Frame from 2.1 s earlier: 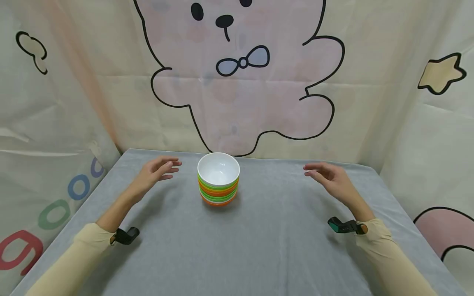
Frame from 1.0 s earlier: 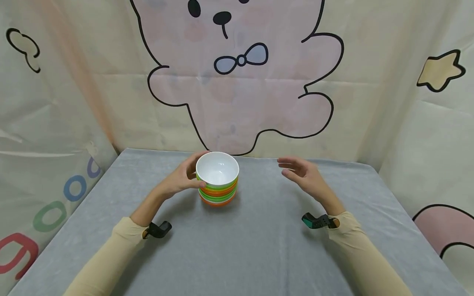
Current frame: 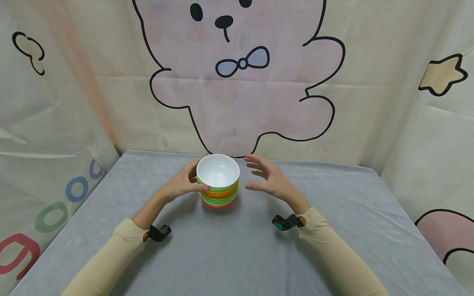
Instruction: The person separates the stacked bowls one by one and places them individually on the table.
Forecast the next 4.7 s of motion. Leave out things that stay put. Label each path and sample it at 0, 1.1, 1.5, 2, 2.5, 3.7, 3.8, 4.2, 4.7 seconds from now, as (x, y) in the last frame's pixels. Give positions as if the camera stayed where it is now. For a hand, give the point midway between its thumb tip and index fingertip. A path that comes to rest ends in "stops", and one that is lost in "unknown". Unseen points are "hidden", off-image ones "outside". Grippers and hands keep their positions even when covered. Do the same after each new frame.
white bowl: (218, 171) (217, 171) (218, 171) (217, 170) (222, 165) (260, 157) (261, 159) (261, 162) (258, 165)
right hand: (248, 170) (226, 169) (225, 169) (224, 169) (228, 166) (266, 158) (268, 159) (268, 163) (265, 165)

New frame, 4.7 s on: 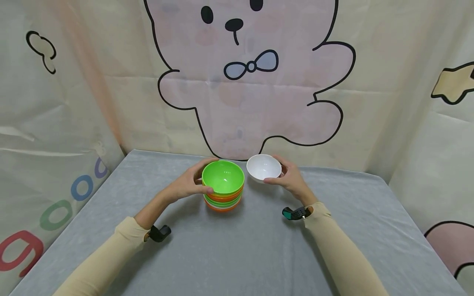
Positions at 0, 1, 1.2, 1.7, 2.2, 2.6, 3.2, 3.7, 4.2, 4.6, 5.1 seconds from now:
right hand: (270, 168) (264, 168) (264, 169) (267, 170) (287, 166) (293, 167) (293, 172) (287, 175) (276, 175) (265, 175) (256, 175)

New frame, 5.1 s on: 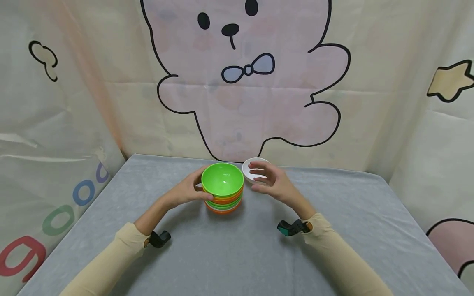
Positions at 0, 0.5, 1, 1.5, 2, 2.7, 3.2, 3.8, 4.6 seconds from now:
green bowl: (223, 180) (223, 180) (222, 180) (222, 180) (222, 179) (224, 176) (232, 170) (254, 164) (281, 166)
right hand: (254, 177) (241, 178) (231, 179) (228, 179) (228, 180) (230, 176) (239, 170) (263, 162) (290, 165)

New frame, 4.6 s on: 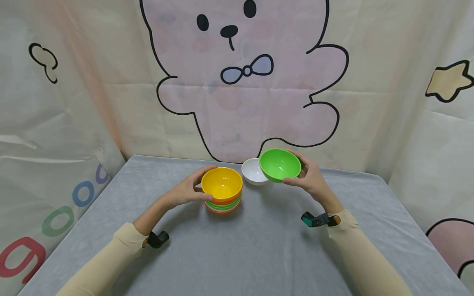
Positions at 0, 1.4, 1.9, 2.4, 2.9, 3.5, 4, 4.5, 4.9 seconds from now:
green bowl: (280, 166) (297, 170) (295, 173) stops
right hand: (288, 165) (305, 169) (301, 172) (302, 174) (306, 176) (318, 173) (315, 171) (303, 172) (294, 172)

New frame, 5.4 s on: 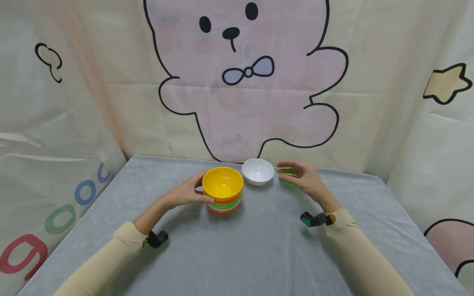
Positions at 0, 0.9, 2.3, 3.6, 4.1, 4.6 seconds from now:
right hand: (282, 172) (267, 174) (242, 179) (227, 182) stops

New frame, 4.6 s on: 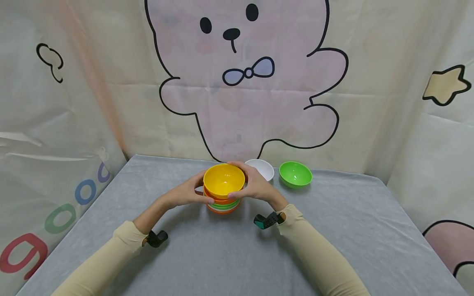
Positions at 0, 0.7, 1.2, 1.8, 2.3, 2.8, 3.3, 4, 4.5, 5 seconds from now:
yellow bowl: (224, 181) (232, 172) (249, 167) (265, 169) (276, 173) (283, 176) (299, 174) (323, 172) (334, 176) (334, 178)
right hand: (229, 180) (238, 171) (255, 166) (270, 168) (282, 173) (290, 176) (305, 174) (330, 173) (340, 175) (341, 177)

